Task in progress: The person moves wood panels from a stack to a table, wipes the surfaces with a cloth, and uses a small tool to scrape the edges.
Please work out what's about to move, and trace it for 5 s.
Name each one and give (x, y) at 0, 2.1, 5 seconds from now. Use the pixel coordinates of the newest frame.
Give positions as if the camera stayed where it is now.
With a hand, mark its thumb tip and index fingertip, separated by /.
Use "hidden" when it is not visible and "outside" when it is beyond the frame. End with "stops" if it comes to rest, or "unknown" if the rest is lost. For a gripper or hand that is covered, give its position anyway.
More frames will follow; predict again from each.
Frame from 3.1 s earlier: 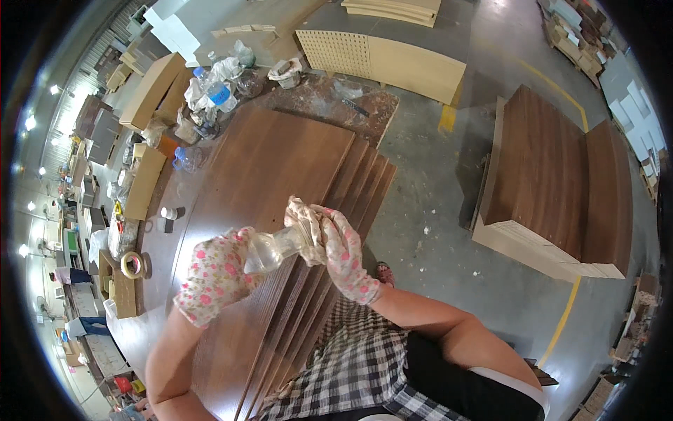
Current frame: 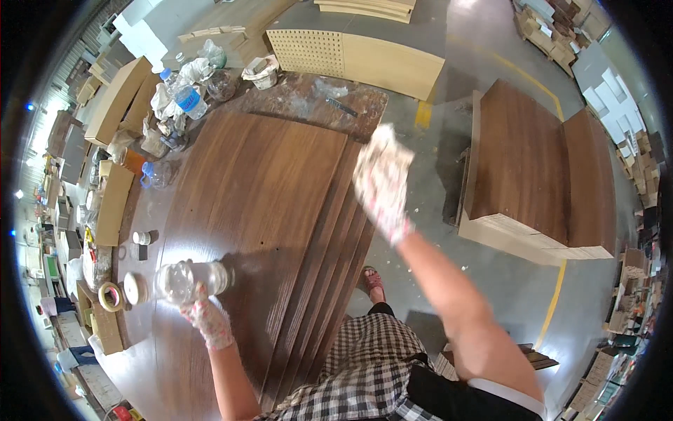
clear bottle with white cap: (181, 283) (172, 323) (173, 348)
stained white wiping cloth: (384, 163) (389, 172) (392, 123)
left hand: (197, 284)/(171, 270) (192, 322)/(173, 315) (192, 345)/(176, 332)
right hand: (392, 164)/(380, 149) (395, 175)/(396, 165) (382, 123)/(384, 117)

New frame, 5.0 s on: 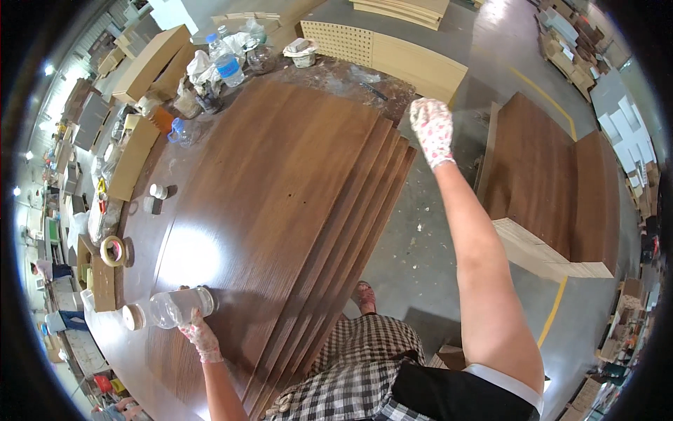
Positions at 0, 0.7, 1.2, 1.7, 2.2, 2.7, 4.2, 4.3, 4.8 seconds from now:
clear bottle with white cap: (171, 308) (180, 301) (180, 410) outside outside (190, 419) (267, 300) (261, 297) (130, 288)
stained white wiping cloth: (426, 112) (318, 255) (258, 382) (235, 402) (250, 403) (280, 361) (404, 169) (414, 132) (378, 198)
left hand: (193, 307)/(178, 292) (207, 313)/(191, 300) (198, 405)/(177, 391) outside/(210, 420) (213, 419)/(199, 413) (208, 418)/(183, 401) (320, 332)/(267, 270) (307, 326)/(258, 272) (151, 283)/(130, 279)
right hand: (417, 110)/(419, 105) (328, 262)/(322, 256) (273, 362)/(267, 364) (256, 405)/(250, 404) (266, 401)/(259, 401) (290, 355)/(289, 354) (421, 172)/(404, 165) (402, 149)/(406, 143) (404, 190)/(399, 186)

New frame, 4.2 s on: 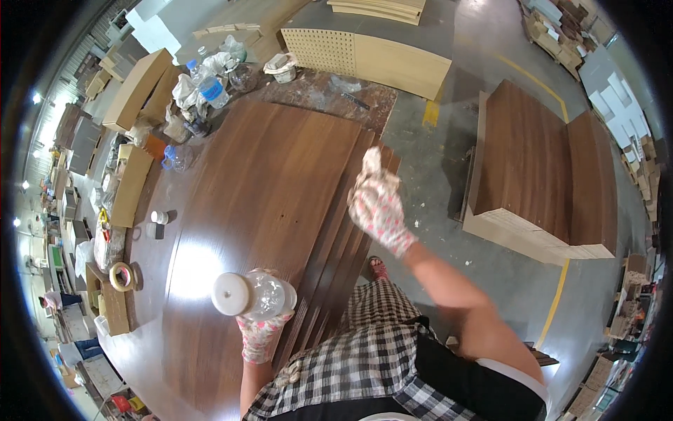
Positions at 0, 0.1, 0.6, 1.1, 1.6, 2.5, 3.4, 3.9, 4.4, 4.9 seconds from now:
clear bottle with white cap: (256, 296) (252, 294) (148, 297) (147, 274) (139, 287) stops
stained white wiping cloth: (370, 177) (381, 140) (347, 204) (361, 264) (340, 245) (239, 211) (231, 209) stops
small brown sanding block: (279, 62) (279, 62) (279, 62) (279, 62) (279, 62) (279, 62) (262, 64) (294, 58) (242, 81) (236, 80)
left hand: (296, 318)/(255, 273) (287, 314)/(250, 275) (166, 291)/(148, 290) (159, 269)/(146, 271) (157, 277)/(144, 266) (259, 210)/(232, 196) (311, 178)/(274, 170) (333, 115)/(319, 100) (353, 91)/(336, 83) (345, 87)/(328, 79)
right hand: (387, 177)/(370, 173) (371, 156)/(376, 149) (365, 198)/(362, 194) (375, 261)/(371, 252) (356, 225)/(348, 220) (362, 122)/(352, 123) (268, 66)/(263, 66) (298, 55)/(296, 59) (236, 82)/(230, 85) (234, 88)/(230, 85)

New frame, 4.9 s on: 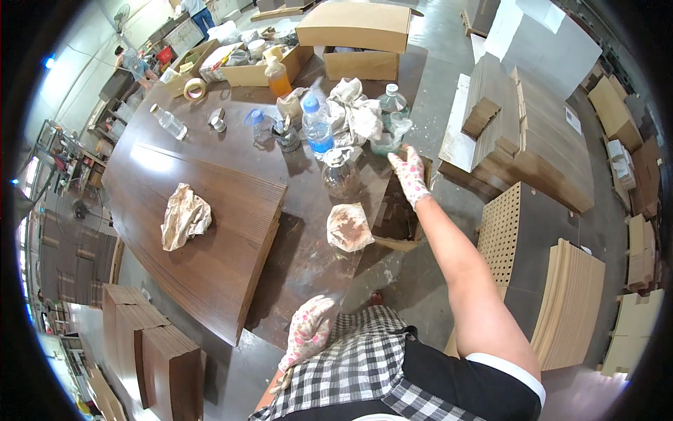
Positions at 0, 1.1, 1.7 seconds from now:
left hand: (323, 322)/(332, 305) (242, 230)/(240, 216) (279, 183)/(277, 173)
right hand: (388, 156)/(400, 147) (366, 81)/(363, 70) (283, 41)/(285, 28)

